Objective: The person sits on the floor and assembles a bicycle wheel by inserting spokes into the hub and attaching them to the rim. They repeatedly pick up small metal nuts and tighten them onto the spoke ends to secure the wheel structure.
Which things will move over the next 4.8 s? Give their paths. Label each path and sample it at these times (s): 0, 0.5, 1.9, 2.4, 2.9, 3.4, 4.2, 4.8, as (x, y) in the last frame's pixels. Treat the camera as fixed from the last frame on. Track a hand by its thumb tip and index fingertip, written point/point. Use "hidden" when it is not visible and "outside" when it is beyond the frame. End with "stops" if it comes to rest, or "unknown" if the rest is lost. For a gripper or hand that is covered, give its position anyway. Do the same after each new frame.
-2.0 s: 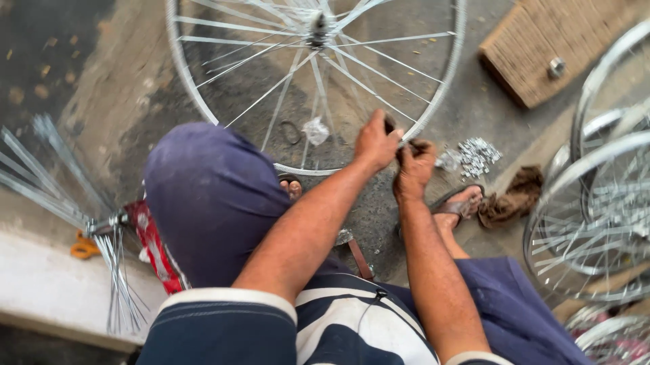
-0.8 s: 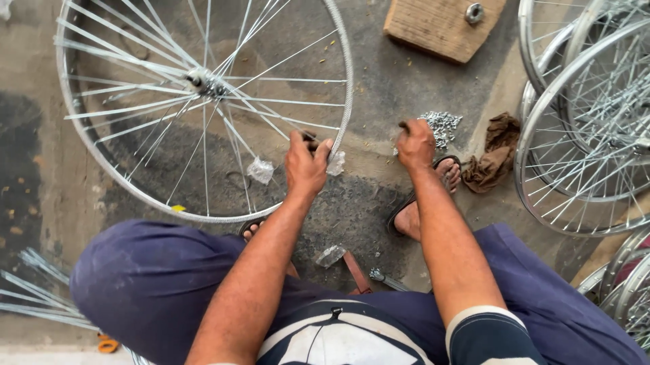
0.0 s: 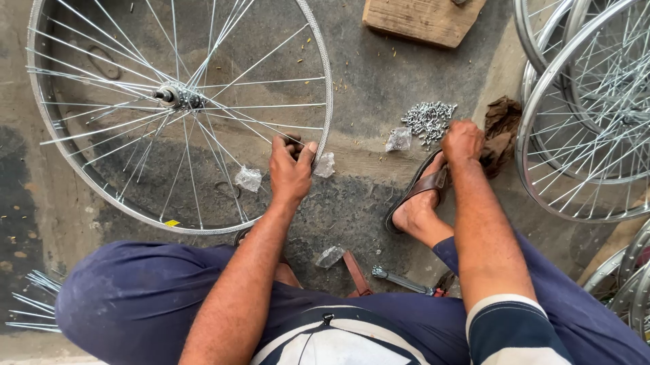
partly laced bicycle wheel: (181, 96) (191, 95) (200, 117) (200, 117) (210, 111) (219, 110) (249, 92) (229, 79)
left hand: (314, 145)/(298, 139) (317, 141)/(301, 136) (322, 143)/(317, 139) (319, 146)/(317, 139) (314, 138)/(295, 131) (316, 145)/(299, 137) (285, 117)/(272, 117) (214, 111)/(213, 110)
right hand: (453, 134)/(450, 127) (423, 109)/(421, 108) (328, 148)/(325, 141) (328, 149)/(326, 139) (358, 148)/(357, 142) (365, 167)/(362, 163) (338, 109)/(348, 125) (330, 113)/(345, 126)

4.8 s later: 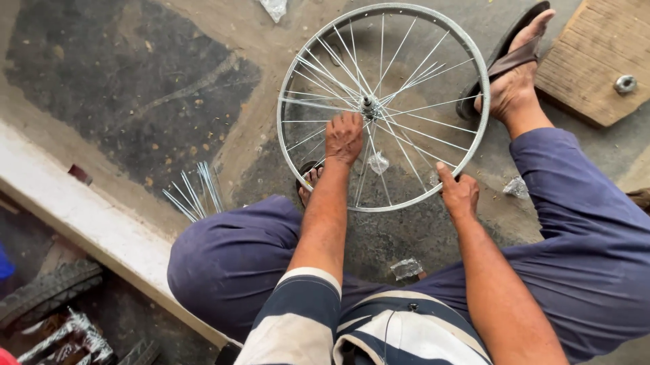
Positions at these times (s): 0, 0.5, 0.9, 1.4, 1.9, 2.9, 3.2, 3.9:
partly laced bicycle wheel: (378, 107) (374, 117) (371, 116) (376, 105) (365, 105) (330, 108) stops
left hand: (352, 125)/(351, 124) (337, 150)/(331, 154) (340, 150)/(335, 154) (324, 161)/(321, 158) (385, 161)/(376, 160) (401, 164)/(391, 162) stops
right hand: (439, 166)/(444, 183) (437, 165)/(446, 173) (437, 166)/(445, 175) (443, 155)/(451, 161) (430, 150)/(440, 160) (411, 179)/(412, 173) (405, 179)/(414, 173) (405, 178)/(413, 172)

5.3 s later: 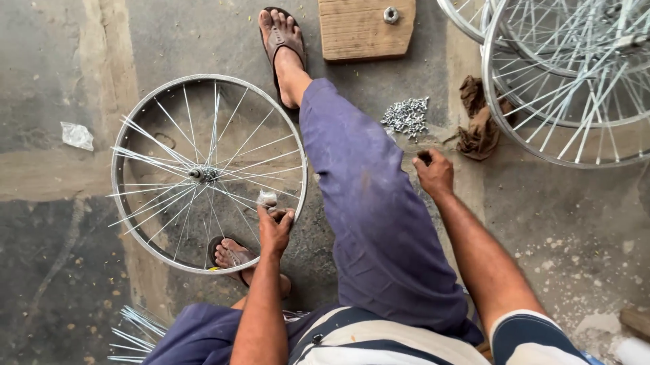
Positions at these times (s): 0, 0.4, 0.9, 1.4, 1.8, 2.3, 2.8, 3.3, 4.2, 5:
partly laced bicycle wheel: (206, 174) (207, 173) (205, 185) (208, 179) (204, 186) (205, 186) (202, 185) (200, 183) (183, 196) (183, 196)
small clear plastic bag of washers: hidden hidden hidden hidden (388, 168) (382, 163) (375, 157) (368, 151) stops
left hand: (291, 211)/(275, 203) (290, 219)/(278, 216) (291, 225)/(287, 229) (290, 224)/(290, 222) (284, 229)/(283, 227) (288, 229)/(285, 225) (287, 224)/(283, 225) (284, 226)/(282, 226) (307, 153)/(306, 144) (282, 183)/(280, 176)
right hand: (415, 158)/(421, 155) (328, 106)/(329, 100) (309, 110)/(308, 108) (327, 120)/(323, 117) (390, 164)/(387, 161) (374, 160)/(373, 162) (375, 153)/(372, 154) (400, 151)/(398, 151) (409, 124)/(407, 120) (289, 173)/(291, 171)

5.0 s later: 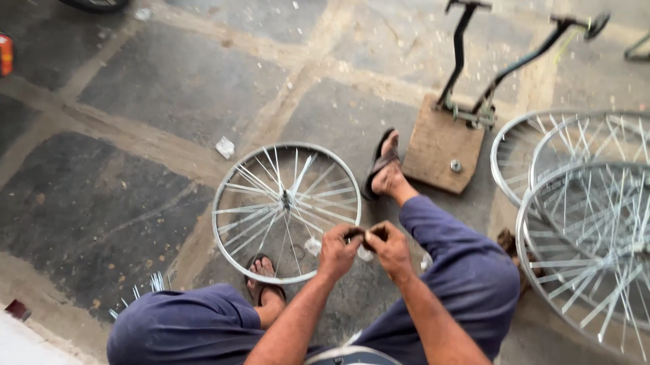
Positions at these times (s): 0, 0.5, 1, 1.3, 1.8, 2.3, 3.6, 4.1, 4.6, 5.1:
partly laced bicycle wheel: (287, 207) (287, 207) (287, 207) (277, 208) (271, 207) (265, 212) (280, 197) stops
small clear plastic bag of washers: (427, 261) (427, 261) (427, 261) (427, 261) (427, 261) (427, 261) (427, 261) (442, 240) (432, 231) (440, 237)
left hand: (362, 237)/(362, 231) (366, 244)/(367, 239) (358, 242)/(356, 239) (349, 247)/(332, 246) (352, 246)/(350, 248) (348, 246)/(342, 245) (357, 246)/(347, 239) stops
right hand: (368, 235)/(369, 235) (372, 249)/(370, 243) (376, 247)/(372, 242) (374, 255)/(373, 251) (361, 264)/(360, 259) (357, 257)/(362, 249) (411, 241)/(420, 236) (445, 241)/(453, 240) (441, 234)/(448, 232) (448, 236)/(454, 235)

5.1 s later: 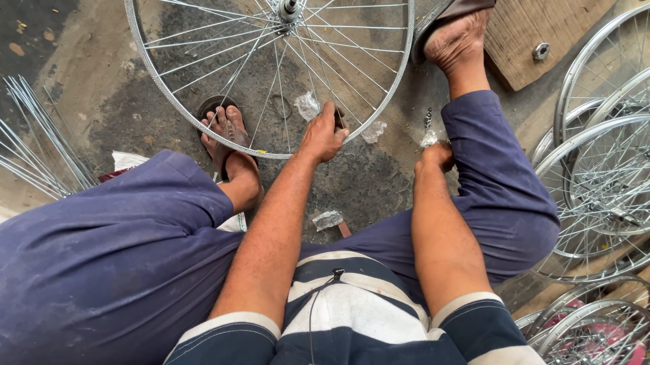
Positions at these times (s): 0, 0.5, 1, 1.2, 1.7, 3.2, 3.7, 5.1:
partly laced bicycle wheel: (279, 20) (278, 19) (277, 30) (286, 31) (299, 58) (328, 44) (312, 88) (281, 114)
small clear plastic bag of washers: (429, 139) (430, 147) (431, 156) stops
left hand: (350, 131)/(339, 115) (346, 133)/(332, 119) (333, 134)/(321, 107) (337, 135)/(326, 112) (364, 151)/(358, 147) (379, 144)/(382, 136) (370, 134)/(361, 119) (410, 206)/(416, 193)
right hand: (435, 140)/(439, 141) (431, 116)/(438, 114) (417, 113)/(423, 107) (416, 117)/(421, 108) (617, 254)/(631, 254) (506, 165)/(503, 167) (551, 224)/(545, 221) (419, 213)/(431, 211)

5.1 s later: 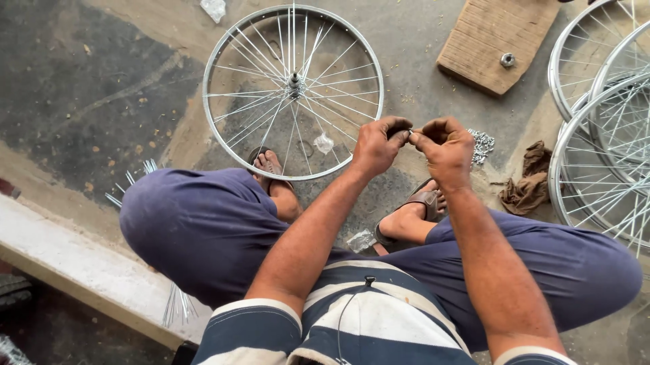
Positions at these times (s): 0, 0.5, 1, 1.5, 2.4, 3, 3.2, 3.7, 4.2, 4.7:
partly laced bicycle wheel: (294, 89) (294, 89) (294, 89) (294, 89) (298, 86) (300, 79) (301, 76) (302, 89) (299, 100) (282, 94)
small metal spoke nut: (410, 132) (403, 129) (400, 136) (397, 142) hidden hidden hidden hidden hidden hidden
left hand: (406, 133)/(407, 123) (395, 128)/(392, 115) (391, 135)/(412, 139) (445, 249)/(463, 238) (278, 112)/(278, 112) (291, 109)/(290, 112) (291, 106)/(288, 103) (308, 101)/(307, 115) (320, 152)/(316, 152) (351, 156)/(342, 155)
right hand: (414, 134)/(423, 130) (407, 133)/(407, 124) (414, 133)/(416, 125) (402, 146)/(401, 140) (355, 161)/(351, 157) (357, 159)/(352, 154) (355, 157)/(351, 152) (359, 157)/(356, 153) (366, 154)/(365, 150) (365, 154)/(363, 150)

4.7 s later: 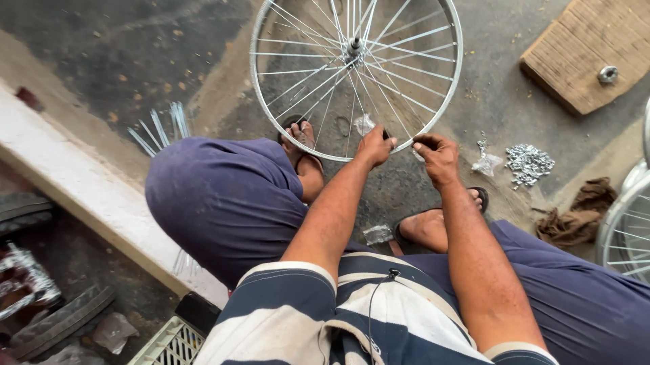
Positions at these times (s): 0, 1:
partly laced bicycle wheel: (354, 55) (332, 47)
right hand: (414, 146)/(414, 140) (395, 145)/(406, 143)

